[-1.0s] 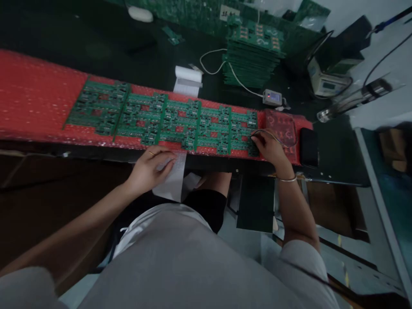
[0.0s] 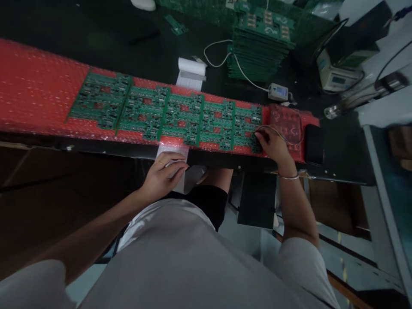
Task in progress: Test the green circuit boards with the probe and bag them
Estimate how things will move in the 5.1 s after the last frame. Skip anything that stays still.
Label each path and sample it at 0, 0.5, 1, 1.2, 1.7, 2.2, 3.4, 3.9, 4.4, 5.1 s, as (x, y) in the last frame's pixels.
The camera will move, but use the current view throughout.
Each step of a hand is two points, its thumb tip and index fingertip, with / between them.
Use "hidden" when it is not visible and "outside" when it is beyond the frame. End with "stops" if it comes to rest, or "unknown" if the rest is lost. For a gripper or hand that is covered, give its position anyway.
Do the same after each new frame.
test probe with thin wire cable: (259, 130) (272, 125) (272, 125) (273, 125) (256, 124) (250, 126) (250, 124) (258, 123) (257, 124) (260, 107)
left hand: (184, 166)/(188, 167) (254, 144)/(254, 147) (254, 145)/(257, 142) (253, 152)/(255, 151) (247, 169)/(257, 154) (187, 162)/(192, 156) (177, 167)/(179, 170) (237, 115)/(238, 119) (238, 117)/(239, 120) (240, 129)/(240, 124)
right hand: (256, 134)/(254, 134) (271, 126)/(267, 128) (270, 127)/(267, 128) (271, 126)/(267, 127) (253, 125)/(249, 126) (248, 129)/(243, 129) (246, 129)/(244, 127) (254, 126)/(253, 125) (253, 127)/(252, 125) (256, 106)/(254, 110)

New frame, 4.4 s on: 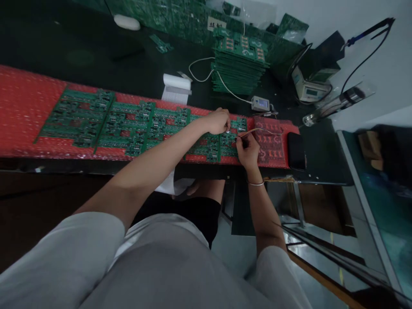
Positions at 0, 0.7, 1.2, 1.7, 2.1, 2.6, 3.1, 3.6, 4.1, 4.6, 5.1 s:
test probe with thin wire cable: (242, 136) (244, 120) (214, 108) (214, 110) (214, 110) (213, 110) (214, 109) (219, 102) (217, 134) stops
white label strip: (167, 182) (167, 182) (167, 182) (161, 185) (164, 181) (163, 187) (163, 187) (163, 187) (163, 187) (164, 185) (159, 189)
left hand: (224, 129)/(226, 132) (227, 140)/(227, 136) (182, 176)/(188, 163) (166, 183)/(167, 179) (169, 180)/(171, 182) (197, 131)/(200, 134) (211, 122)/(211, 124) (208, 134)/(211, 132) (158, 176)/(170, 165) (155, 192)/(158, 176) (147, 179)/(148, 178)
right hand: (239, 138)/(238, 136) (239, 119)/(238, 123) (207, 107)/(213, 115) (208, 109)/(213, 114) (209, 109)/(213, 114) (208, 108)/(213, 115) (211, 109)/(212, 115) (214, 102)/(216, 108) (214, 135)/(217, 140) stops

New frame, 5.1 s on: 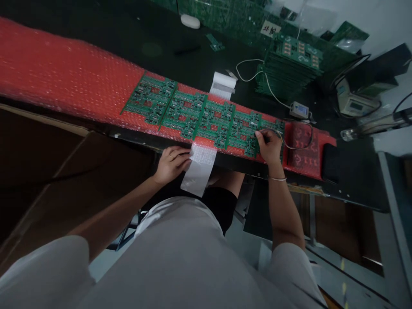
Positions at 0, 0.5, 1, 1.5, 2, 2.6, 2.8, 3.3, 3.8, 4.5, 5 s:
test probe with thin wire cable: (259, 130) (259, 130) (255, 133) (252, 133) (253, 133) (255, 132) (250, 126) (246, 126) (244, 127) (245, 127) (250, 125)
white label strip: (200, 169) (200, 168) (211, 162) (211, 162) (211, 162) (211, 162) (211, 162) (204, 158) stops
left hand: (190, 159)/(191, 158) (187, 159)/(188, 161) (207, 147)/(208, 148) (243, 147)/(246, 149) (246, 148)/(247, 147) (246, 159)/(251, 154) (230, 164)/(236, 157) (189, 156)/(193, 154) (193, 159)/(195, 159) (209, 131)/(209, 133) (236, 121)/(237, 124)
right hand: (257, 131)/(257, 137) (256, 132)/(257, 136) (251, 134)/(252, 138) (250, 134)/(249, 137) (249, 135)/(248, 137) (251, 132)/(251, 136) (248, 128)/(244, 130) (242, 130)/(237, 131) (242, 129)/(238, 130) (242, 130)/(239, 130) (247, 127)/(244, 128)

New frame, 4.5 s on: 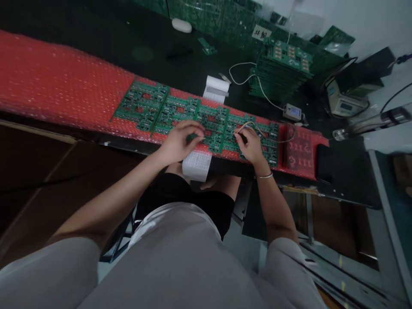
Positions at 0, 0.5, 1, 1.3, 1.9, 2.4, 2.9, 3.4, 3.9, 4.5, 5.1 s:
test probe with thin wire cable: (239, 130) (244, 128) (244, 128) (248, 123) (238, 99) (224, 102) (224, 103) (223, 103) (225, 102) (226, 101) (225, 114)
white label strip: (197, 165) (197, 165) (197, 165) (197, 165) (197, 165) (197, 165) (195, 174) (195, 173) stops
left hand: (202, 137)/(203, 139) (230, 124)/(232, 127) (230, 123)/(235, 125) (232, 133)/(234, 132) (217, 142)/(221, 129) (188, 150)/(195, 142) (191, 169)/(193, 167) (187, 166)/(189, 168) (207, 121)/(209, 124) (216, 115)/(216, 117) (212, 123)/(220, 123)
right hand: (236, 134)/(233, 134) (241, 131)/(239, 132) (243, 130)/(240, 131) (246, 125)/(241, 126) (234, 100)/(232, 102) (218, 104)/(219, 107) (218, 104)/(221, 107) (218, 104)/(220, 107) (222, 101)/(222, 104) (223, 101)/(223, 105) (221, 114)/(222, 118)

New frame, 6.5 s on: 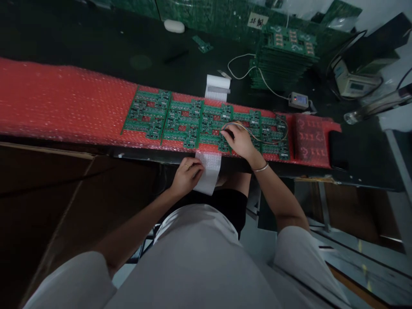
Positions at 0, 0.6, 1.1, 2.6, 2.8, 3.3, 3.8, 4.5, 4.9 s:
test probe with thin wire cable: (225, 128) (228, 125) (229, 124) (213, 122) (213, 122) (220, 116) (221, 118) (215, 100) (195, 92)
white label strip: (208, 173) (208, 175) (208, 175) (210, 164) (210, 165) (202, 171) stops
left hand: (202, 169)/(204, 171) (219, 143)/(220, 147) (222, 152)/(225, 147) (205, 167)/(207, 169) (205, 169)/(206, 172) (203, 113)/(204, 115) (206, 117)/(207, 119) (209, 131)/(210, 118) (201, 141)/(195, 120)
right hand: (220, 131)/(221, 133) (226, 127)/(226, 130) (226, 126)/(226, 130) (211, 126)/(208, 126) (210, 126)/(208, 126) (218, 120)/(216, 120) (218, 122)/(216, 122) (211, 99)/(214, 106) (188, 91)/(196, 99)

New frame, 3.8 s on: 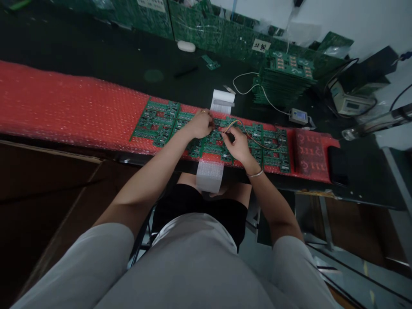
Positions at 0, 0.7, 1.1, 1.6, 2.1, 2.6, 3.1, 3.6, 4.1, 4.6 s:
test probe with thin wire cable: (226, 130) (221, 114) (203, 105) (200, 107) (201, 106) (201, 107) (201, 104) (202, 105) (199, 118) (194, 134)
white label strip: (210, 176) (210, 176) (210, 176) (210, 176) (209, 184) (211, 178) (207, 182) stops
left hand: (212, 128)/(212, 129) (214, 142)/(215, 129) (206, 150)/(201, 131) (193, 161)/(195, 150) (208, 180)/(209, 177) (209, 180)/(211, 181) (195, 121)/(196, 124) (197, 122)/(200, 120) (195, 128)/(201, 126) (172, 137)/(179, 132)
right hand: (223, 134)/(221, 134) (218, 113)/(220, 119) (197, 104)/(204, 111) (193, 107)/(200, 112) (195, 107)/(200, 111) (194, 108)/(200, 110) (195, 105)/(199, 108) (195, 105)/(200, 109) (195, 115)/(202, 123) (187, 135)/(195, 139)

